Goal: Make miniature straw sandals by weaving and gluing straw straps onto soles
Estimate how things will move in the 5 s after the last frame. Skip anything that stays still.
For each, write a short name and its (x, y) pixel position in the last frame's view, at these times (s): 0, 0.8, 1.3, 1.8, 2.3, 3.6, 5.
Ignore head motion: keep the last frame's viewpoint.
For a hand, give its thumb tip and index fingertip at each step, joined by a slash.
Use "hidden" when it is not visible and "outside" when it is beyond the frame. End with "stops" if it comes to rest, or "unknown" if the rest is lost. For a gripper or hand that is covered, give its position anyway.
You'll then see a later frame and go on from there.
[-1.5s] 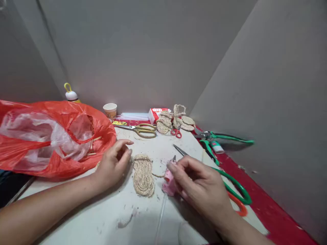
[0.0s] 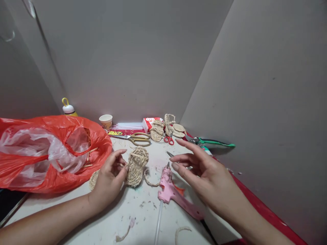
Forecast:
miniature woven straw sandal: (136, 167) (130, 169) (138, 176) (141, 179) (140, 186) (144, 196) (141, 191)
short twisted straw cord: (150, 183) (157, 162) (152, 184) (150, 184) (144, 181) (148, 190) (144, 180)
left hand: (126, 166)/(125, 152) (123, 169)/(127, 155) (130, 177)/(136, 162) (133, 184)/(143, 175) (139, 180)/(139, 185) (135, 185)/(138, 186) (137, 175)/(135, 177)
right hand: (178, 163)/(175, 142) (162, 161)/(162, 161) (148, 176)/(153, 181) (145, 177)/(151, 183) (143, 180)/(148, 185) (164, 201)/(156, 197) (156, 185)/(151, 186)

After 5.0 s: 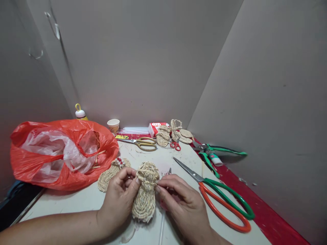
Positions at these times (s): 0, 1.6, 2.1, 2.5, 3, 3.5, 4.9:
miniature woven straw sandal: (146, 192) (146, 195) (148, 197) (147, 196) (157, 184) (157, 183) (153, 190)
short twisted straw cord: (148, 182) (146, 180) (149, 179) (148, 179) (159, 166) (159, 165) (155, 172)
left hand: (142, 177)/(140, 179) (142, 185)/(138, 186) (143, 184)/(139, 187) (145, 183)/(140, 186) (121, 140)/(120, 147) (112, 137)/(103, 151) (147, 180)/(138, 176)

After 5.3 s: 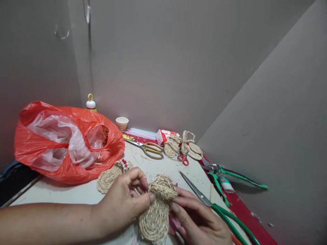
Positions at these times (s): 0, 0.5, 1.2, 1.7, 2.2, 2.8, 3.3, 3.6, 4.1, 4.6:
miniature woven straw sandal: (157, 208) (155, 208) (158, 209) (159, 215) (158, 216) (162, 220) (162, 227) (161, 225) (159, 220) (158, 214)
short twisted straw cord: (163, 191) (162, 193) (162, 203) (164, 209) (162, 205) (166, 207) (168, 210) (166, 205) (163, 198) (164, 199)
left hand: (153, 196)/(146, 191) (147, 198)/(146, 194) (145, 197)/(151, 201) (145, 201)/(151, 208) (145, 199)/(149, 204) (148, 202)/(152, 208) (147, 203)/(151, 206) (146, 202)/(148, 204) (147, 198)/(148, 200) (152, 195)/(149, 185)
right hand: (174, 204)/(173, 205) (174, 210)/(172, 208) (178, 217)/(173, 211) (179, 226)/(176, 218) (176, 219)/(172, 209) (183, 215)/(181, 211) (181, 223)/(181, 215) (179, 217)/(178, 210) (174, 208)/(174, 207) (175, 211)/(177, 212)

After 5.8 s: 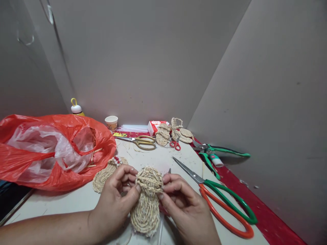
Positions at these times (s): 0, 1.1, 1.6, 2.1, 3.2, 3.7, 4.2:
short twisted straw cord: (150, 186) (148, 184) (148, 183) (148, 184) (146, 195) (151, 196) (162, 183)
left hand: (140, 184)/(139, 178) (141, 185)/(141, 173) (143, 185)/(142, 172) (142, 184)/(142, 173) (138, 190)/(137, 183) (144, 195)/(144, 176) (140, 191)/(143, 181)
right hand: (159, 191)/(165, 197) (158, 190)/(160, 178) (157, 188)/(155, 173) (156, 189)/(154, 174) (159, 217)/(153, 202) unknown

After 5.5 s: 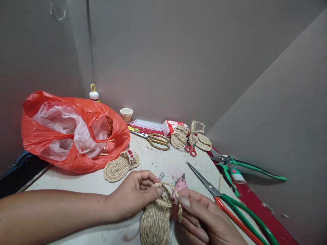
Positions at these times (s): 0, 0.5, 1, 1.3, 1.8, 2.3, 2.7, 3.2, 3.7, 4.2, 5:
miniature woven straw sandal: (156, 218) (157, 221) (159, 217) (159, 217) (160, 212) (157, 209) (157, 210) (156, 209) (157, 210) (156, 212) (157, 214)
short twisted straw cord: (174, 193) (168, 196) (162, 196) (163, 195) (161, 192) (159, 189) (158, 191) (158, 190) (157, 189) (157, 191) (159, 193)
left hand: (169, 191)/(161, 190) (163, 188)/(161, 189) (162, 183)/(159, 182) (160, 181)/(158, 181) (158, 182)/(160, 179) (157, 180)/(158, 178) (157, 182)/(158, 180) (157, 182)/(159, 180) (157, 182)/(158, 180) (158, 183)/(158, 181) (157, 185)/(159, 183)
right hand: (178, 195)/(181, 207) (171, 203)/(173, 209) (162, 212)/(164, 219) (167, 211)/(163, 212) (171, 213)/(161, 209) (171, 210)/(161, 208) (170, 210)/(156, 205) (165, 209)/(159, 211) (168, 213)/(157, 206) (167, 213)/(157, 210) (166, 209)/(162, 212)

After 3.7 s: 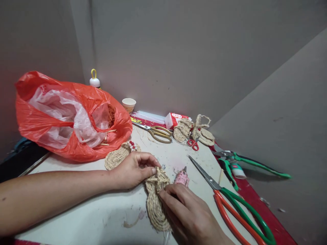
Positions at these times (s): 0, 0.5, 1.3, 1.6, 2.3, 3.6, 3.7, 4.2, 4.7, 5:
miniature woven straw sandal: (157, 199) (156, 201) (157, 203) (158, 204) (157, 202) (158, 202) (158, 202) (158, 199) (163, 192) (163, 197)
right hand: (168, 202)/(157, 196) (167, 203)/(157, 200) (167, 199)/(163, 202) (167, 200)/(165, 196) (170, 200)/(165, 199) (168, 199)/(163, 198) (169, 201)/(161, 197) (165, 198)/(158, 195) (171, 192)/(164, 192) (169, 195)/(162, 199)

